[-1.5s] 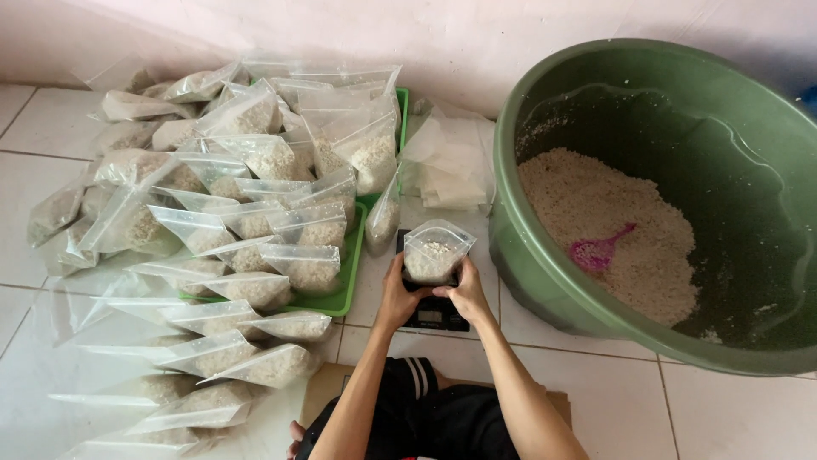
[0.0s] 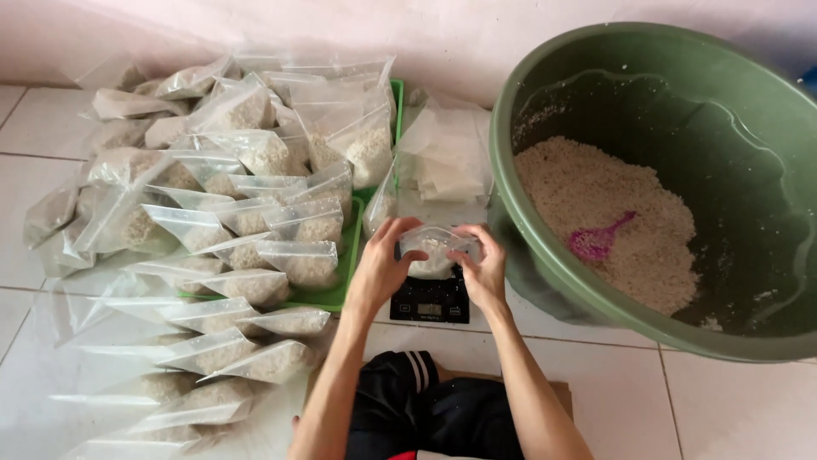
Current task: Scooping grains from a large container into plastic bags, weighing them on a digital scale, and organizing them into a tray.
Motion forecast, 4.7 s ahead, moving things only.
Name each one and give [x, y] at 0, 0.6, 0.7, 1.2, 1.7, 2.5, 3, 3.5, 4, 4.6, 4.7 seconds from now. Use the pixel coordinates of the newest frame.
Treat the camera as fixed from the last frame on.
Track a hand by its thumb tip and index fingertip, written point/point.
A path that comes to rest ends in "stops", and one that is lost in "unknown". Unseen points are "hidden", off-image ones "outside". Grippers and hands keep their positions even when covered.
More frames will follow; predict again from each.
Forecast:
clear zip bag filled with grains: [434, 252] [432, 257] [431, 257] [433, 256] [434, 259] [438, 265] [440, 268] [430, 259] [434, 264] [205, 185] [119, 185]
left hand: [431, 259]/[420, 223] [403, 242]/[415, 234] [403, 239]/[415, 233] [411, 242]/[419, 230] [419, 242]/[424, 234] [440, 250]/[435, 237] [446, 250]/[441, 241] [424, 246]/[423, 228] [432, 251]/[426, 237] [91, 162]/[114, 149] outside/[11, 163]
right hand: [440, 250]/[450, 232] [450, 241]/[453, 251] [451, 239]/[452, 254] [450, 241]/[453, 253] [453, 240]/[454, 253] [443, 247]/[447, 254] [442, 248]/[445, 254] [447, 246]/[452, 254] [450, 246]/[455, 253] [454, 264]/[459, 257] [454, 267]/[455, 261]

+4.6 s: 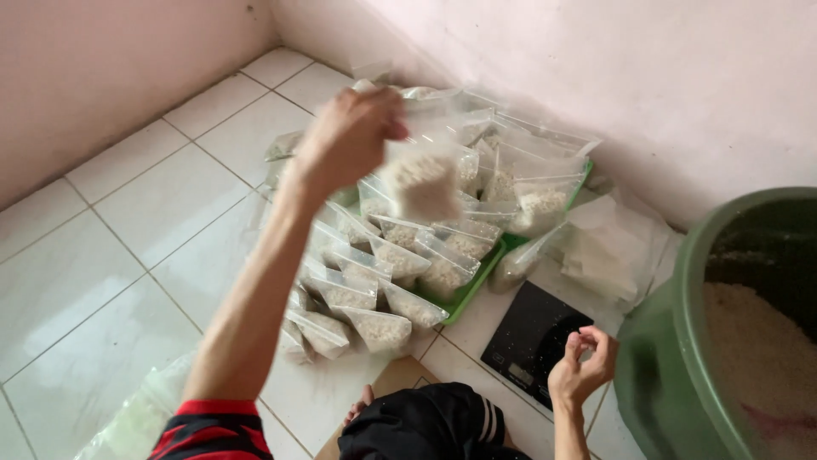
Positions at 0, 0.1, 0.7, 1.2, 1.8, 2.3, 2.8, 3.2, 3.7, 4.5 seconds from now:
clear zip bag filled with grains: [421, 169] [371, 145] [288, 198] [300, 223] [315, 211] stops
clear plastic zip bag: hidden hidden hidden hidden hidden [598, 241] [602, 245] [613, 245] [576, 326] [561, 330]
left hand: [381, 123]/[397, 121] [322, 108]/[342, 106] [267, 172]/[267, 177] [304, 209]/[289, 209] [548, 279]/[562, 275] [593, 270]/[590, 263] [593, 267]/[583, 270] [596, 259]/[593, 270] [564, 357]/[560, 349] [606, 375]/[595, 266]
right hand: [574, 336]/[581, 332] [571, 339]/[575, 334] [562, 340]/[562, 335] [566, 354]/[565, 344] [539, 365]/[538, 367] [535, 370]/[531, 362] [541, 366]/[537, 358] [552, 361]/[549, 353] [583, 371]/[598, 354] [574, 356]/[558, 339]

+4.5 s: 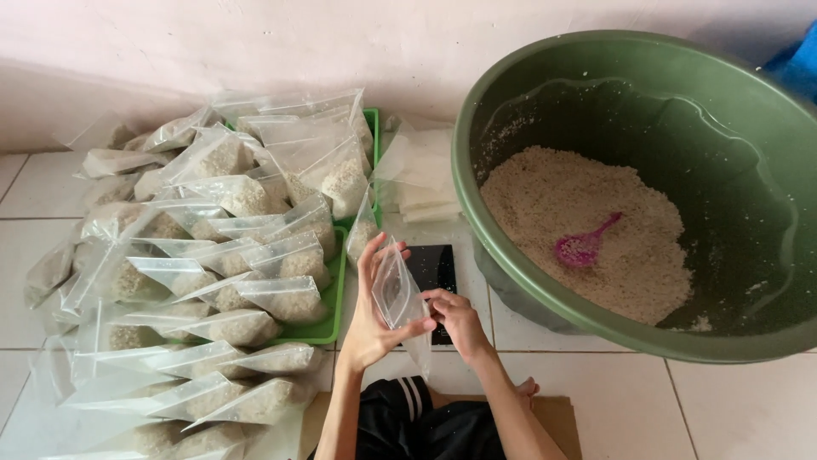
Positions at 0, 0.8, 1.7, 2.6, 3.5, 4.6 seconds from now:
clear plastic zip bag: [401, 300] [500, 239] [588, 162] [590, 164] [599, 176] [596, 176]
magenta plastic scoop: [582, 247] [582, 247] [584, 258] [574, 244] [679, 227] [716, 139]
left hand: [438, 328]/[382, 235] [483, 282]/[537, 229] [585, 203]/[586, 150] [578, 200]/[596, 128] [593, 219]/[608, 135] [593, 209]/[583, 147]
right hand: [435, 304]/[419, 295] [571, 243]/[533, 231] [608, 259]/[599, 243] [576, 231]/[580, 230] [733, 223]/[716, 227] [708, 91]/[764, 113]

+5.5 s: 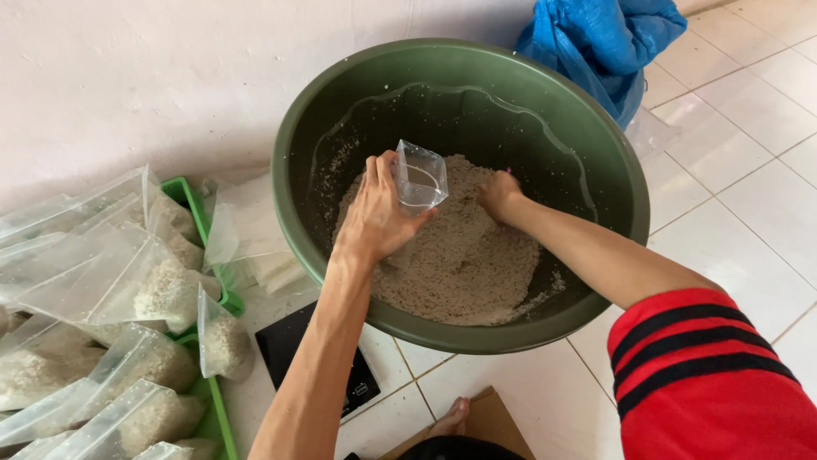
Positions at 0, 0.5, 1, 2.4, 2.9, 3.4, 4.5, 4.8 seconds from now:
clear plastic zip bag: [417, 185] [417, 186] [415, 189] [420, 196] [416, 201] [415, 200] [417, 205] [420, 195]
magenta plastic scoop: [492, 212] [489, 241] [481, 236] [488, 184] [454, 261] [464, 264] [448, 152] [487, 196]
left hand: [435, 210]/[398, 161] [432, 211]/[397, 161] [425, 213]/[397, 163] [424, 214]/[399, 174] [414, 222]/[394, 180] [416, 224]/[393, 181] [417, 228]/[393, 175] [418, 218]/[404, 176]
right hand: [501, 207]/[498, 202] [487, 245]/[492, 241] [515, 216]/[513, 219] [484, 164]/[498, 159] [450, 267]/[474, 245] [499, 239]/[498, 241] [482, 130]/[499, 145] [493, 179]/[502, 177]

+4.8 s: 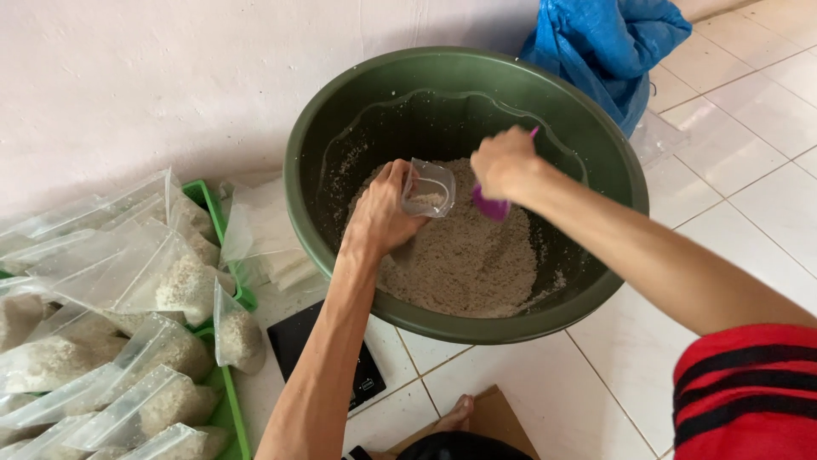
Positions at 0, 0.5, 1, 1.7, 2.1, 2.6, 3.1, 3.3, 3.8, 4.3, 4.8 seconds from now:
clear plastic zip bag: [426, 198] [418, 199] [417, 203] [424, 208] [422, 200] [410, 190] [413, 195] [413, 197] [422, 196] [421, 182] [424, 150]
magenta plastic scoop: [493, 199] [455, 279] [494, 211] [502, 145] [455, 214] [464, 274] [483, 228] [485, 178] [443, 150] [457, 252] [448, 236]
left hand: [425, 220]/[411, 179] [418, 214]/[399, 178] [418, 218]/[398, 181] [424, 227]/[407, 187] [421, 219]/[401, 179] [417, 204]/[387, 172] [419, 207]/[396, 169] [418, 208]/[393, 153] [424, 213]/[393, 150] [428, 205]/[403, 143] [450, 198]/[382, 121]
right hand: [498, 183]/[507, 180] [457, 275]/[465, 258] [535, 193]/[540, 202] [486, 161]/[497, 170] [469, 201]/[474, 206] [464, 273]/[485, 262] [521, 214]/[515, 213] [537, 158]/[532, 163] [491, 135]/[497, 150] [445, 251]/[444, 219] [401, 206]/[415, 155]

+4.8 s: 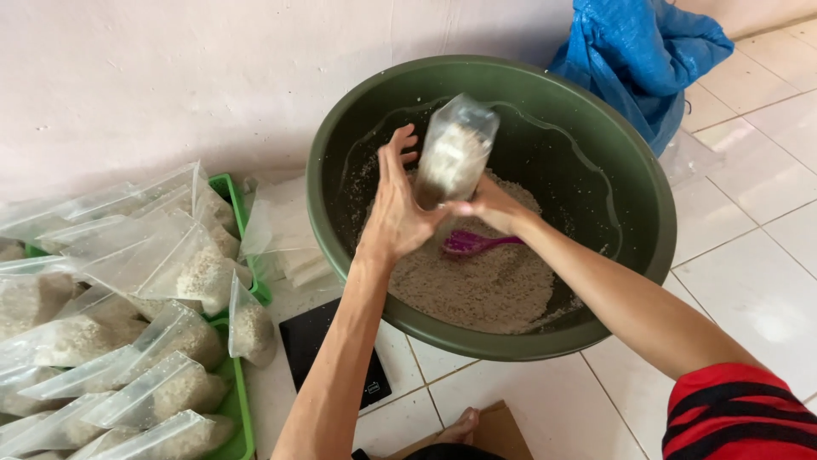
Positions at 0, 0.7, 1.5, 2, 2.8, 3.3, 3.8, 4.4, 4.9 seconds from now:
clear plastic zip bag: [453, 153] [465, 145] [450, 143] [451, 139] [484, 127] [483, 131] [466, 133] [471, 140] [480, 144]
left hand: [477, 203]/[413, 122] [435, 181]/[425, 181] [407, 170]/[415, 173] [408, 170]/[419, 174] [417, 158]/[410, 137] [472, 202]/[421, 140] [449, 192]/[402, 135] [467, 212]/[430, 159] [468, 223]/[434, 153]
right hand: [426, 208]/[443, 158] [465, 199]/[460, 139] [471, 166]/[470, 167] [486, 161]/[469, 157] [434, 192]/[462, 130] [423, 193]/[454, 142] [426, 206]/[437, 151] [442, 202]/[437, 180] [435, 196]/[443, 184]

